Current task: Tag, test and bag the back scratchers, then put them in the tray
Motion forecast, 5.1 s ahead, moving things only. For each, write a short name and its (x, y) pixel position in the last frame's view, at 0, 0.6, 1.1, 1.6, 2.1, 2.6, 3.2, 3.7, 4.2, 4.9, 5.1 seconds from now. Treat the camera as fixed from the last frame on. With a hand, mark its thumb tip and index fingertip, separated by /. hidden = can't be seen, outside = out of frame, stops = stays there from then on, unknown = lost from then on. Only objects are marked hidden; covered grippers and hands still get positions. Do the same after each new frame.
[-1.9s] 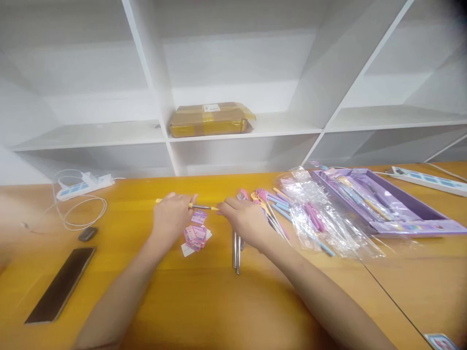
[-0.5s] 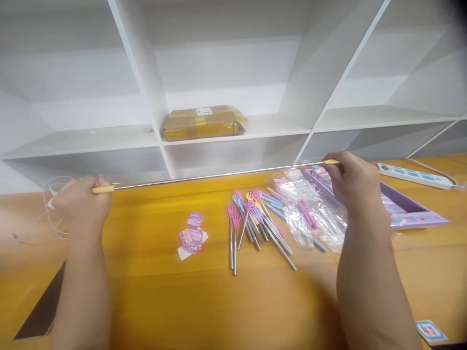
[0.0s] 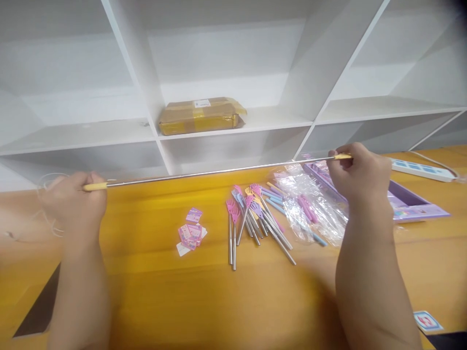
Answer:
yellow telescopic back scratcher: (217, 171) (245, 173) (216, 207) (233, 216) (209, 246) (214, 247) (214, 248) (215, 248) (214, 248) (223, 250) (223, 250)
clear plastic sleeve bag: hidden hidden hidden hidden hidden hidden (310, 203) (310, 206) (271, 223) (186, 263) (190, 261)
left hand: (100, 180)/(87, 196) (104, 184)/(87, 202) (198, 211)/(200, 215) (234, 237)/(233, 243) (215, 260)/(214, 267) (217, 262)/(216, 268) (218, 261)/(216, 268) (219, 262)/(217, 268) (219, 262)/(217, 269) (222, 281)/(227, 262) unknown
right hand: (330, 156)/(335, 158) (385, 153)/(381, 149) (238, 194)/(241, 194) (244, 189)/(243, 186) (272, 213)/(270, 216) (296, 212)/(297, 211) (299, 201)/(304, 203) (301, 204)/(305, 204) unknown

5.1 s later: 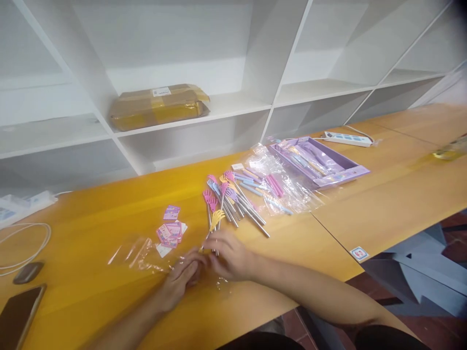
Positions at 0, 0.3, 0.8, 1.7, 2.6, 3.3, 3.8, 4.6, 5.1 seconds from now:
yellow telescopic back scratcher: (203, 243) (201, 244) (245, 214) (226, 241) (221, 246) (221, 245) (219, 244) (219, 246) (216, 250)
clear plastic sleeve bag: (168, 264) (164, 268) (153, 268) (145, 255) (152, 245) (160, 240) (167, 242) (161, 241) (153, 242)
right hand: (211, 258)/(201, 244) (208, 236)/(205, 227) (245, 198)/(241, 204) (218, 242)/(219, 254) (214, 248)/(218, 256) (215, 247)/(217, 253) (213, 246)/(212, 250) (211, 248)/(215, 252) (206, 255)/(210, 234)

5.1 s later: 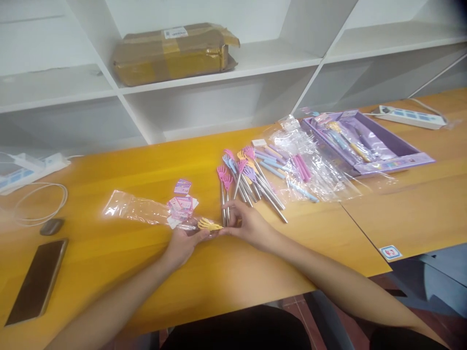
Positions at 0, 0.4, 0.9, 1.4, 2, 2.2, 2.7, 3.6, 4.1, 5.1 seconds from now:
yellow telescopic back scratcher: (228, 228) (214, 210) (202, 217) (199, 217) (184, 220) (175, 223) (185, 222) (190, 212) (194, 211) (198, 219)
clear plastic sleeve bag: (162, 214) (161, 211) (151, 215) (157, 214) (170, 217) (168, 220) (182, 219) (188, 209) (190, 207) (192, 211)
left hand: (209, 229)/(209, 224) (188, 212)/(188, 211) (193, 217)/(197, 215) (199, 221)/(198, 217) (208, 230)/(208, 225) (220, 247)/(222, 247) (222, 257)/(226, 267) (204, 227)/(211, 227) (211, 236)/(213, 235) (220, 251)/(222, 240)
right hand: (217, 232)/(222, 211) (232, 211)/(236, 216) (223, 219)/(223, 217) (226, 222)/(233, 223) (224, 234)/(218, 232) (219, 246)/(216, 245) (216, 256)/(201, 251) (220, 249)/(215, 245) (214, 243)/(220, 243) (213, 252)/(230, 252)

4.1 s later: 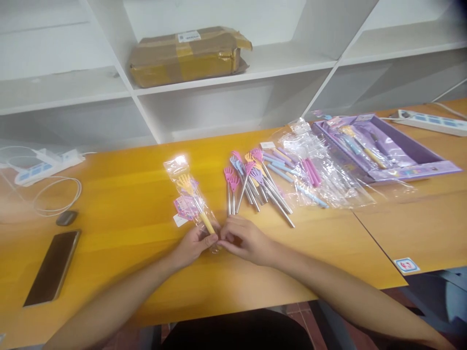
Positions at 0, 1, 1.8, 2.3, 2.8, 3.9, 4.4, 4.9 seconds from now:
yellow telescopic back scratcher: (200, 210) (204, 218) (214, 223) (208, 233) (208, 236) (224, 267) (224, 273) (225, 274)
clear plastic sleeve bag: (197, 205) (198, 210) (213, 216) (206, 225) (208, 228) (223, 261) (223, 267) (224, 268)
pink paper tag: hidden hidden hidden hidden (179, 200) (220, 243) (218, 249) (219, 250)
left hand: (216, 235)/(218, 235) (225, 250)/(227, 240) (214, 238)/(218, 234) (212, 239)/(216, 242) (209, 238)/(215, 247) (200, 219)/(199, 208) (202, 220)/(206, 212) (202, 220)/(207, 212)
right hand: (219, 242)/(225, 243) (218, 251)/(235, 252) (230, 253)/(237, 262) (195, 207)/(193, 202) (172, 197)/(175, 192) (221, 238)/(221, 242) (219, 244)/(221, 249) (219, 244)/(220, 249)

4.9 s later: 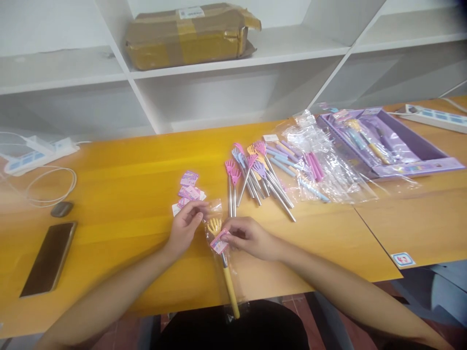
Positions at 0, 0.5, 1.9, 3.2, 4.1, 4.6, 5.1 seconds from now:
yellow telescopic back scratcher: (225, 266) (225, 266) (226, 291) (229, 290) (231, 292) (232, 295) (232, 296)
clear plastic sleeve bag: (225, 261) (224, 261) (225, 282) (229, 283) (230, 285) stops
pink paper tag: (220, 243) (219, 243) (224, 214) (228, 212) (225, 217) (224, 226) (221, 224)
left hand: (203, 213)/(207, 205) (203, 211)/(207, 210) (206, 212)/(212, 214) (201, 209)/(225, 213) (201, 213)/(224, 213) (216, 221)/(224, 210) (216, 217)/(221, 210)
right hand: (220, 237)/(221, 242) (221, 238)/(219, 241) (228, 216)/(231, 212) (236, 215)/(232, 213) (232, 218)/(226, 214) (232, 224)/(220, 219) (228, 226)/(215, 221)

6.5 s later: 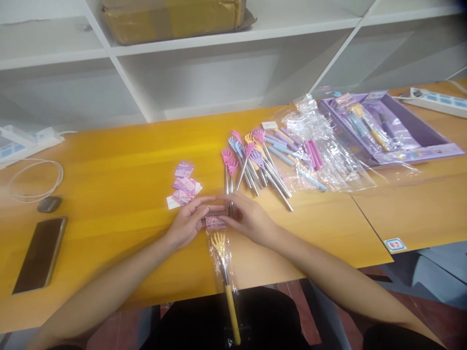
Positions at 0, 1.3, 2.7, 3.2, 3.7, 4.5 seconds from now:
yellow telescopic back scratcher: (227, 285) (228, 283) (228, 283) (227, 282) (225, 276) hidden
clear plastic sleeve bag: (225, 277) (227, 276) (227, 275) (227, 275) (223, 267) hidden
left hand: (209, 207)/(217, 200) (216, 219)/(221, 213) (218, 223)/(221, 218) (219, 224)/(222, 218) (220, 237)/(219, 225) (214, 226)/(221, 229)
right hand: (222, 215)/(218, 201) (225, 227)/(219, 224) (218, 225)/(221, 217) (229, 226)/(222, 219) (222, 300)/(227, 284) unknown

